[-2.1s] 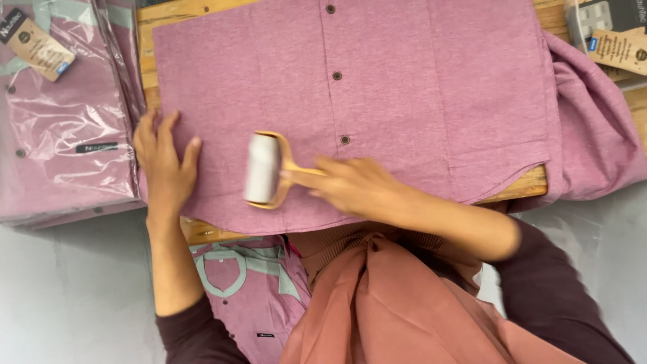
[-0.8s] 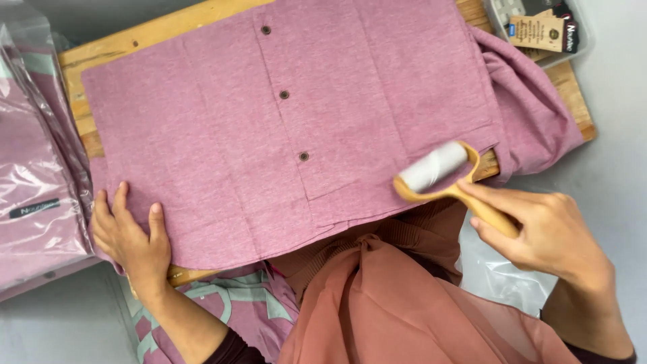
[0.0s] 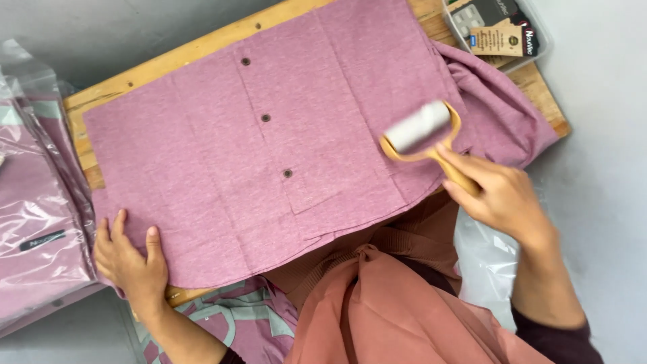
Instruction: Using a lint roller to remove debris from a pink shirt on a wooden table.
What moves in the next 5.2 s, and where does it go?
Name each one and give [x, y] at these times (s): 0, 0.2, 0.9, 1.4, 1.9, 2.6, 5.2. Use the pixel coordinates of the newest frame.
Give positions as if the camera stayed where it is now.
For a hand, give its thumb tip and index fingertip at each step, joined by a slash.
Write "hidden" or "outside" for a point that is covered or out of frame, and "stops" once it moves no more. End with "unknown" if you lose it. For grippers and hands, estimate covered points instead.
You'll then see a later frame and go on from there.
lint roller with yellow handle: [430, 145] [488, 141] [504, 21] [508, 25] [508, 33] stops
pink shirt with mint cuffs: [293, 147] [293, 147] [293, 147] [300, 140] [333, 149] [356, 133] [180, 199]
left hand: [152, 228]/[122, 212] [152, 227]/[122, 213] [148, 229]/[99, 216] [155, 244]/[156, 243] [376, 318]/[386, 300] [256, 275]/[252, 264] outside
right hand: [449, 183]/[441, 147] [526, 174]/[520, 142] [506, 59]/[537, 34] [519, 66]/[542, 40] [355, 252]/[349, 200] [302, 249]/[290, 202] [382, 89]/[371, 75]

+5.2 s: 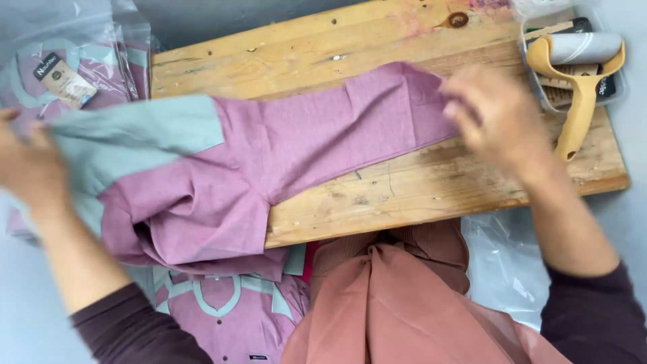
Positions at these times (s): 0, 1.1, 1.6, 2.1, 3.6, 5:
lint roller with yellow handle: [581, 76] [581, 76] [572, 58] [565, 44] [242, 121] [332, 119]
pink shirt with mint cuffs: [233, 167] [246, 158] [243, 160] [235, 165] [240, 172] [228, 161]
left hand: [35, 125]/[19, 112] [233, 138]/[216, 111] [224, 131]/[213, 119] [203, 117]/[204, 105] [192, 115]/[197, 102] [172, 110]/[164, 90]
right hand: [448, 106]/[440, 90] [437, 120]/[445, 83] unknown

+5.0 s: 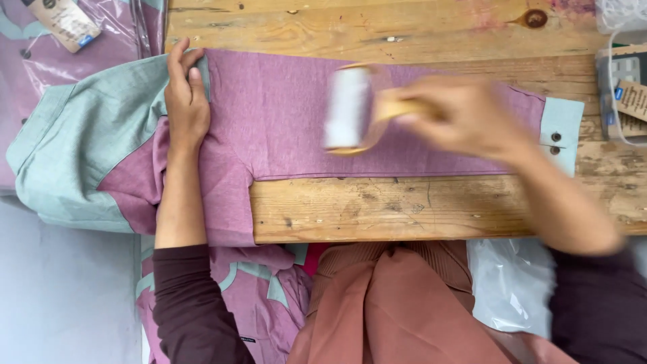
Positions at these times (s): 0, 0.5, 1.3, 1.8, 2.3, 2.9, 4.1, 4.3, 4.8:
lint roller with yellow handle: [370, 107] [430, 129] [372, 136] [247, 72] [479, 100] [472, 93] [404, 105] [271, 75] [398, 99]
pink shirt with mint cuffs: [248, 136] [244, 139] [243, 138] [243, 139] [247, 141] [244, 146] [237, 138] [243, 141] [232, 140]
left hand: [192, 67]/[185, 41] [188, 64]/[173, 37] [176, 65]/[172, 38] [176, 70]/[170, 37] [180, 69]/[175, 41] [200, 71]/[188, 45] [187, 69]/[181, 43] [180, 69]/[177, 44] [174, 63]/[173, 39]
right hand: [404, 120]/[393, 96] [462, 137]/[448, 119] [394, 138]/[384, 124] [262, 75]/[261, 68] [503, 109]/[496, 92] [491, 103]/[486, 83] [426, 108]/[415, 89] [288, 71]/[279, 69] [419, 102]/[411, 85]

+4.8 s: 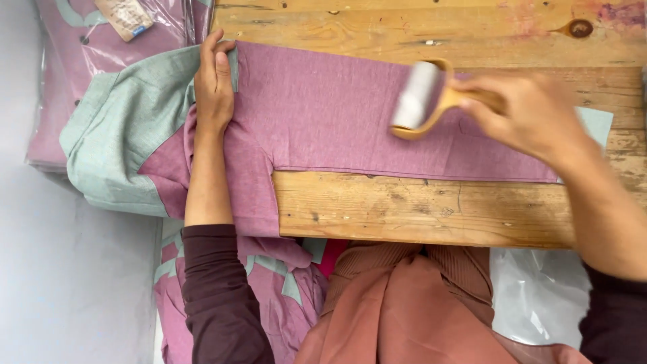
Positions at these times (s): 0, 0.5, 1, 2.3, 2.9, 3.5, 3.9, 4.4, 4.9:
lint roller with yellow handle: [437, 97] [292, 121] [429, 118] [301, 124] [584, 164] [274, 59] [387, 81] outside outside
pink shirt with mint cuffs: [265, 131] [251, 133] [262, 129] [248, 135] [270, 132] [270, 134] [262, 132] [255, 132] [366, 212]
left hand: [219, 53]/[218, 30] [220, 52]/[220, 30] [216, 50]/[215, 27] [220, 51]/[220, 31] [222, 51]/[222, 29] [216, 50]/[217, 27] [217, 52]/[215, 33] [203, 47]/[197, 38] [359, 251]/[374, 252]
right hand: [457, 102]/[449, 85] [313, 121]/[307, 119] [448, 130]/[443, 111] [311, 121]/[304, 120] [605, 176]/[597, 154] [288, 55]/[284, 54] [396, 80]/[385, 72] outside [460, 247]/[494, 172]

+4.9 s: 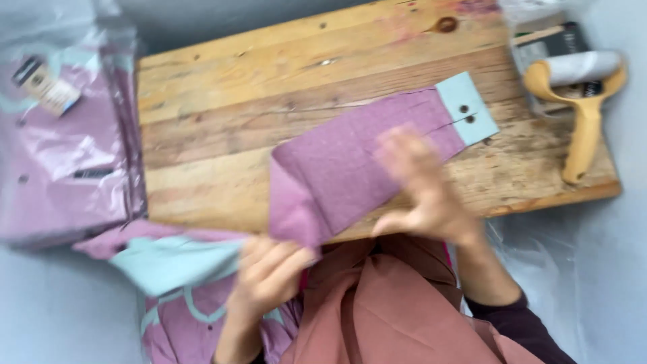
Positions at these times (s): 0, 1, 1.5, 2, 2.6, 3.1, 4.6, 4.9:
lint roller with yellow handle: [583, 97] [583, 97] [583, 97] [583, 97] [583, 97] hidden hidden [229, 163]
pink shirt with mint cuffs: [288, 217] [433, 255] [467, 278] [435, 287] [455, 234] [427, 158] [397, 159] [410, 153]
left hand: [287, 254]/[304, 252] [331, 306]/[324, 282] [306, 267]/[312, 268] [442, 257]/[422, 253] [300, 281]/[289, 274] [141, 154]/[130, 138] [156, 156]/[144, 148] [158, 154]/[141, 148]
right hand: [381, 231]/[385, 159] [619, 237]/[601, 230] unknown

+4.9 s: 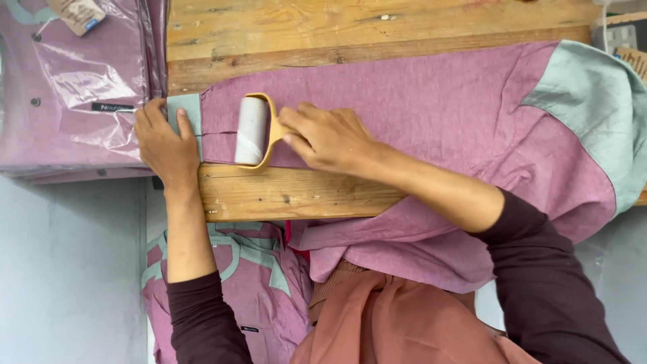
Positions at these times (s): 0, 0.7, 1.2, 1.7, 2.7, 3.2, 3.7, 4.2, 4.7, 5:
lint roller with yellow handle: [267, 131] [347, 120] [503, 124] [241, 74] [336, 60] [546, 101] [400, 125] [313, 128] [382, 141] [451, 150]
pink shirt with mint cuffs: [450, 147] [444, 181] [440, 159] [459, 139] [423, 159] [433, 159] [435, 173] [422, 166] [427, 174] [401, 157]
left hand: [180, 111]/[164, 102] [174, 109]/[160, 94] [175, 111]/[167, 90] [164, 109]/[148, 85] [163, 106]/[148, 88] [163, 106]/[150, 89] [162, 119]/[150, 87] [160, 115]/[138, 89] [153, 109]/[142, 88] [150, 102]/[141, 87]
right hand: [294, 141]/[284, 121] [377, 120]/[370, 124] [534, 128]/[521, 109] [269, 65]/[260, 72] [366, 61]/[352, 63] [580, 107]/[569, 91] [429, 131]/[420, 121] [340, 130]/[338, 123] [408, 149]/[403, 138] [473, 157]/[469, 141]

